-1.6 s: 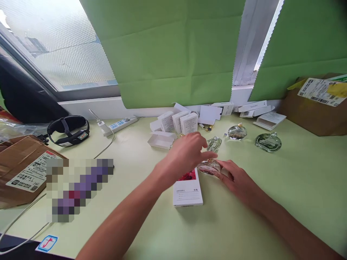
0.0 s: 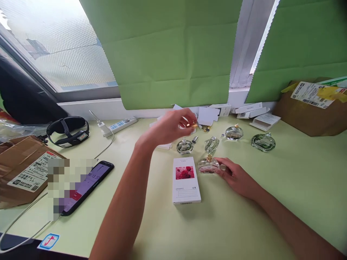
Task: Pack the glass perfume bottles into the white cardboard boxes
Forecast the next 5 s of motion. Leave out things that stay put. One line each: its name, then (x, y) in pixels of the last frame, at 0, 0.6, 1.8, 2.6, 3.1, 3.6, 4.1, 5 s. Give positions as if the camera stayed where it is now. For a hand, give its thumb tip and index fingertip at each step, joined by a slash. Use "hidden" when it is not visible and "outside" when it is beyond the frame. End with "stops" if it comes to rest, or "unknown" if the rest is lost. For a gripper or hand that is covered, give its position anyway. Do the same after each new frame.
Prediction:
round pinkish glass perfume bottle: (209, 166) (209, 167) (207, 164) (227, 157) stops
gold perfume cap: (191, 126) (202, 151) (209, 150) (231, 149) stops
white perfume box with rose picture: (186, 181) (186, 181) (186, 181) (184, 194) (198, 196) (196, 174) (195, 181) (202, 186)
white folded cardboard insert: (207, 116) (207, 116) (207, 116) (207, 116) (207, 116) (207, 116) (205, 116) (213, 129)
left hand: (193, 130)/(195, 125) (210, 157)/(208, 157) (210, 150)/(212, 151) (190, 206)/(196, 192) (197, 210)/(197, 152) (199, 167)/(190, 145) (198, 172)/(196, 163) unknown
right hand: (216, 168)/(211, 160) (216, 168)/(212, 159) (214, 171)/(208, 154) (230, 160)/(233, 138) (224, 178)/(220, 151) (219, 125)/(216, 115) (203, 122)/(203, 119) (238, 121)/(231, 118)

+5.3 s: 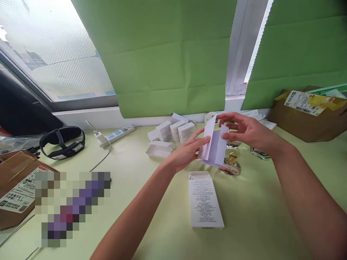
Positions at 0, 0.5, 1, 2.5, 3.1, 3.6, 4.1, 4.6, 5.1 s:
white perfume box with rose picture: (205, 200) (205, 200) (205, 200) (205, 200) (206, 202) (201, 171) (202, 177) (203, 176) (202, 172)
white folded cardboard insert: (214, 143) (213, 143) (212, 145) (210, 142) (218, 125) (210, 128) (205, 138) (200, 140) (202, 144)
left hand: (210, 137)/(208, 130) (216, 139)/(210, 125) (216, 158)/(209, 129) (205, 149)/(210, 125) (199, 193)/(194, 185) (199, 165)/(195, 165) (201, 167)/(203, 171) (188, 166)/(198, 160) (191, 166)/(196, 160)
right hand: (223, 136)/(217, 120) (215, 133)/(211, 118) (215, 153)/(207, 118) (215, 137)/(200, 128) (226, 127)/(217, 114) (219, 133)/(208, 118) (212, 148)/(205, 136) (207, 151)/(201, 136) (212, 154)/(201, 136)

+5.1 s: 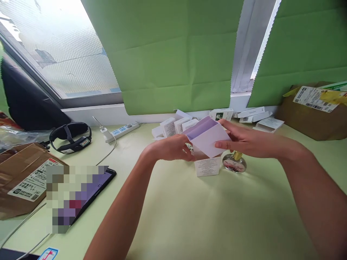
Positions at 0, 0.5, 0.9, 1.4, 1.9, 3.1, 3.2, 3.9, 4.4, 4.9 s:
white folded cardboard insert: (208, 136) (205, 138) (205, 139) (206, 141) (204, 142) (210, 150) (208, 151) (206, 153) (208, 152) (209, 151)
left hand: (195, 160)/(200, 154) (200, 158)/(206, 155) (200, 160)/(207, 154) (205, 156)/(209, 146) (201, 156)/(203, 150) (205, 159)/(209, 147) (205, 159)/(210, 149) (205, 159)/(211, 152) (205, 157)/(210, 152) (202, 157)/(209, 146)
right hand: (218, 147)/(206, 129) (214, 151)/(203, 132) (217, 152)/(204, 143) (213, 157)/(210, 152) (218, 146)/(205, 137) (212, 154)/(215, 163) (211, 153)/(212, 160) (207, 161)/(213, 163) (208, 157)/(217, 160) (211, 148)/(210, 139)

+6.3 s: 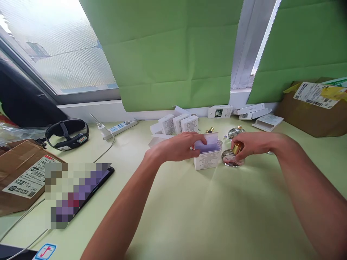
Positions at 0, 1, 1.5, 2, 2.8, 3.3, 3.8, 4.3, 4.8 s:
round pinkish glass perfume bottle: (232, 158) (209, 147) (208, 147) (209, 148) (210, 151) (208, 154) (209, 155) (209, 156) hidden
gold perfume cap: (237, 148) (224, 138) (223, 137) (219, 140) (214, 146) (210, 151) (210, 152) stops
white perfume box with rose picture: (208, 157) (209, 164) stops
left hand: (199, 152)/(206, 147) (200, 158)/(205, 150) (204, 158)/(205, 150) (209, 160)/(204, 154) (206, 159)/(202, 153) (207, 160)/(205, 155) (207, 159)/(205, 153) (203, 152)/(208, 143) (203, 152)/(209, 146)
right hand: (236, 159)/(238, 153) (217, 150)/(215, 143) (217, 151)/(214, 145) unknown

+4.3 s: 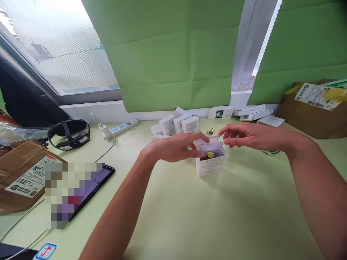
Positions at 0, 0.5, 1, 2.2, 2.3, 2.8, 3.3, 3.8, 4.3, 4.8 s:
left hand: (204, 153)/(209, 144) (203, 153)/(210, 147) (206, 158)/(207, 154) (212, 151)/(211, 150) (212, 152)/(211, 151) (210, 155)/(211, 152) stops
right hand: (226, 143)/(218, 138) (223, 155)/(220, 154) (219, 153)/(221, 155) (226, 146)/(215, 147) (225, 150)/(213, 147) (222, 155)/(210, 147) (222, 156)/(212, 150) (222, 156)/(210, 151) (221, 156)/(208, 149) (217, 155)/(208, 150)

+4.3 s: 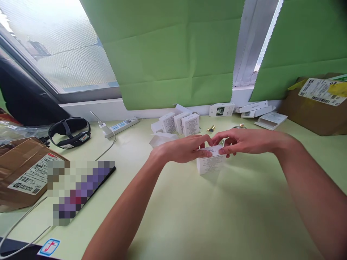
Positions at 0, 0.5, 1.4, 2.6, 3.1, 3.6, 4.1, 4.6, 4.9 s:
white perfume box with rose picture: (211, 160) (210, 160) (212, 161) (212, 160) (201, 125) (184, 123) (186, 131) stops
left hand: (212, 154)/(213, 149) (212, 155)/(212, 149) (211, 154)/(213, 150) (215, 162)/(214, 148) (195, 122)/(198, 107) (180, 119)/(180, 109) (183, 126)/(184, 119) stops
right hand: (221, 153)/(209, 146) (218, 152)/(209, 147) (216, 152)/(210, 148) (221, 137)/(215, 131) (236, 113)/(233, 112) (231, 116)/(228, 115) (230, 119)/(227, 116) (271, 106)/(272, 104) (279, 114)/(282, 112)

